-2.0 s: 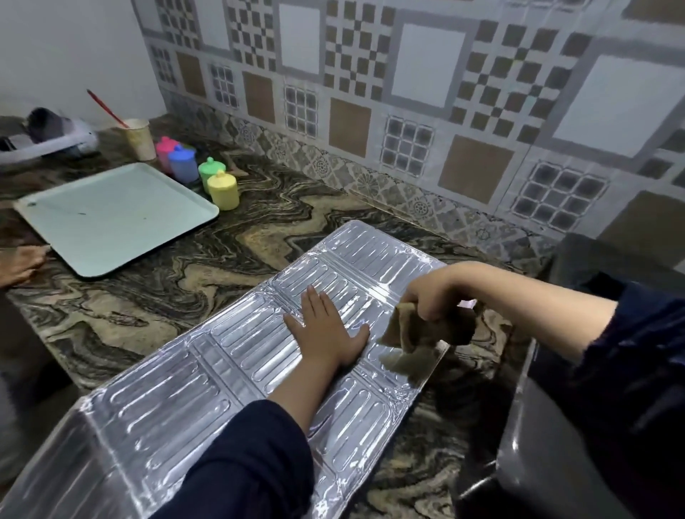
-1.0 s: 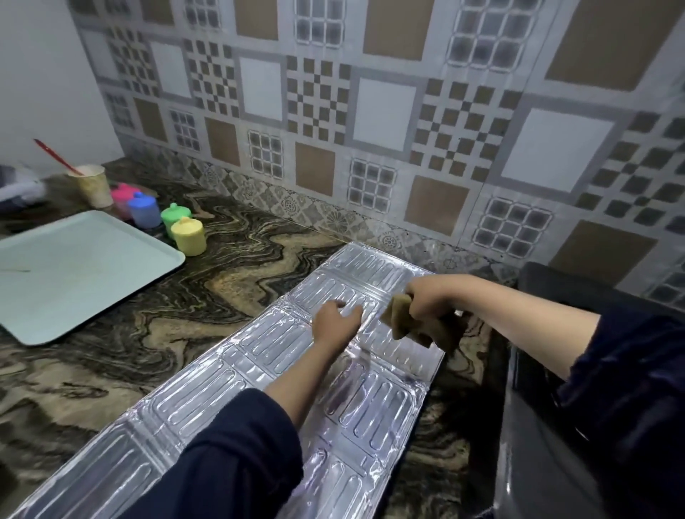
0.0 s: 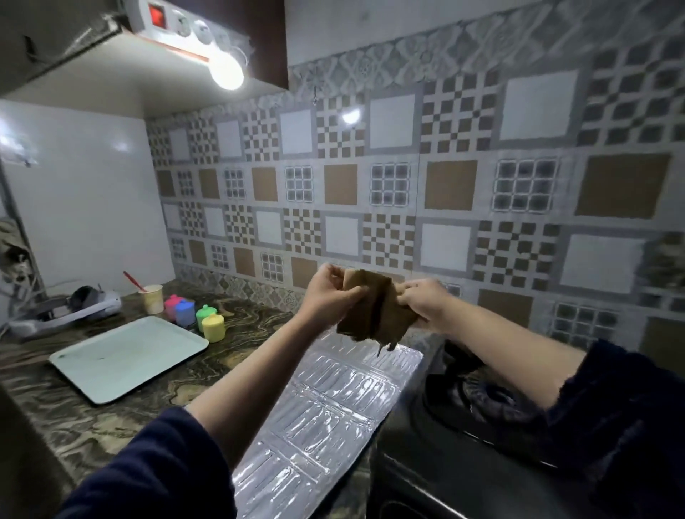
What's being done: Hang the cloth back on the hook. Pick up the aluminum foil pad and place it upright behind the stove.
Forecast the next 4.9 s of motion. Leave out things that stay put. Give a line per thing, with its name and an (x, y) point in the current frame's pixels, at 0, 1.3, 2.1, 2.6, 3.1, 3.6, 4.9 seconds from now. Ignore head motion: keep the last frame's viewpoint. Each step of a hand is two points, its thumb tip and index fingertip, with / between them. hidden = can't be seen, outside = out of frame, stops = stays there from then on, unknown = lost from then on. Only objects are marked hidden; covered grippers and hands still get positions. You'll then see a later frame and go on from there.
brown cloth: (375, 308) (636, 334) (617, 337) (625, 327) (629, 315) (629, 315) hidden
folding aluminum foil pad: (302, 433) (302, 433) (302, 433) (302, 433) (302, 433) (302, 433) (256, 487)
left hand: (366, 289)/(350, 277) (653, 273)/(656, 259) (654, 300)/(653, 291) (653, 319)/(644, 304) (542, 321)/(528, 314) (297, 371)/(287, 380) (157, 480)/(143, 455)
right hand: (395, 302)/(385, 296) outside outside/(675, 297) outside (589, 329)/(576, 318) (345, 356)/(334, 349) (241, 419)/(226, 386)

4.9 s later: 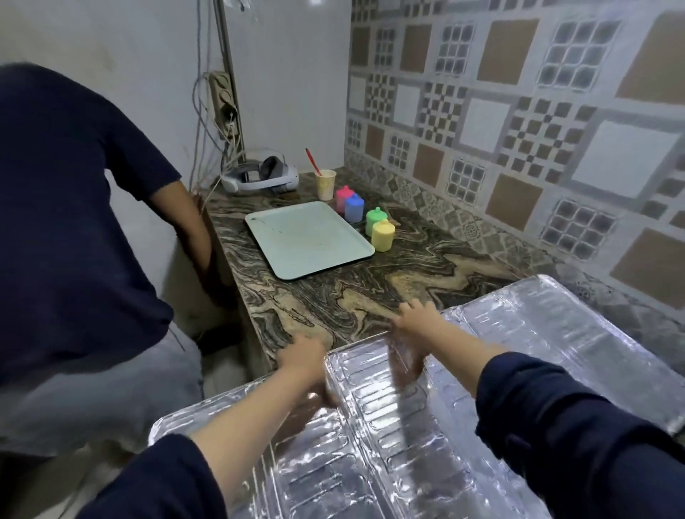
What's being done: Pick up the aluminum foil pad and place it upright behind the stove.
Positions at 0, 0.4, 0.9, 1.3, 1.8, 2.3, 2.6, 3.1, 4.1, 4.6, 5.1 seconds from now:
folding aluminum foil pad: (407, 428) (400, 373) (508, 208) outside outside outside outside outside outside outside outside
left hand: (326, 383)/(315, 351) (313, 325)/(289, 306) (402, 166)/(344, 188) outside outside outside outside outside outside outside outside
right hand: (409, 358)/(396, 312) (436, 279)/(438, 264) (684, 91)/(660, 82) outside outside outside outside outside outside outside outside

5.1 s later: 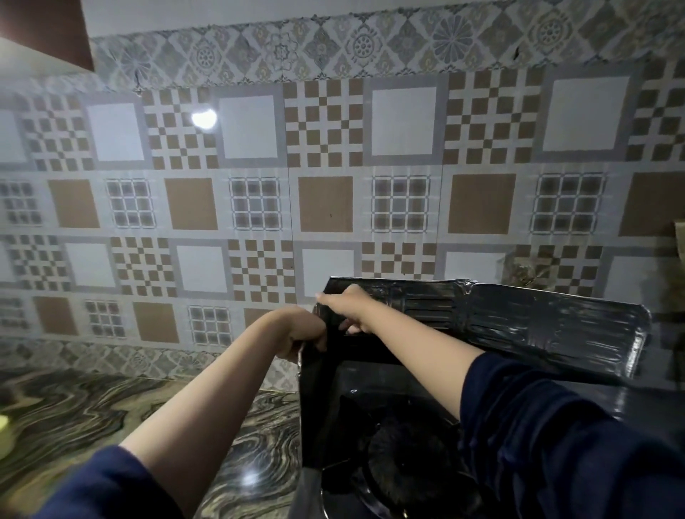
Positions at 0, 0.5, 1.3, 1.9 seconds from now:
left hand: (314, 347)/(324, 349) (324, 356)/(334, 350) (318, 355)/(331, 357) (312, 336)/(291, 334)
right hand: (312, 293)/(331, 306) (341, 311)/(318, 308) (347, 314)/(325, 315) (332, 316)/(335, 281)

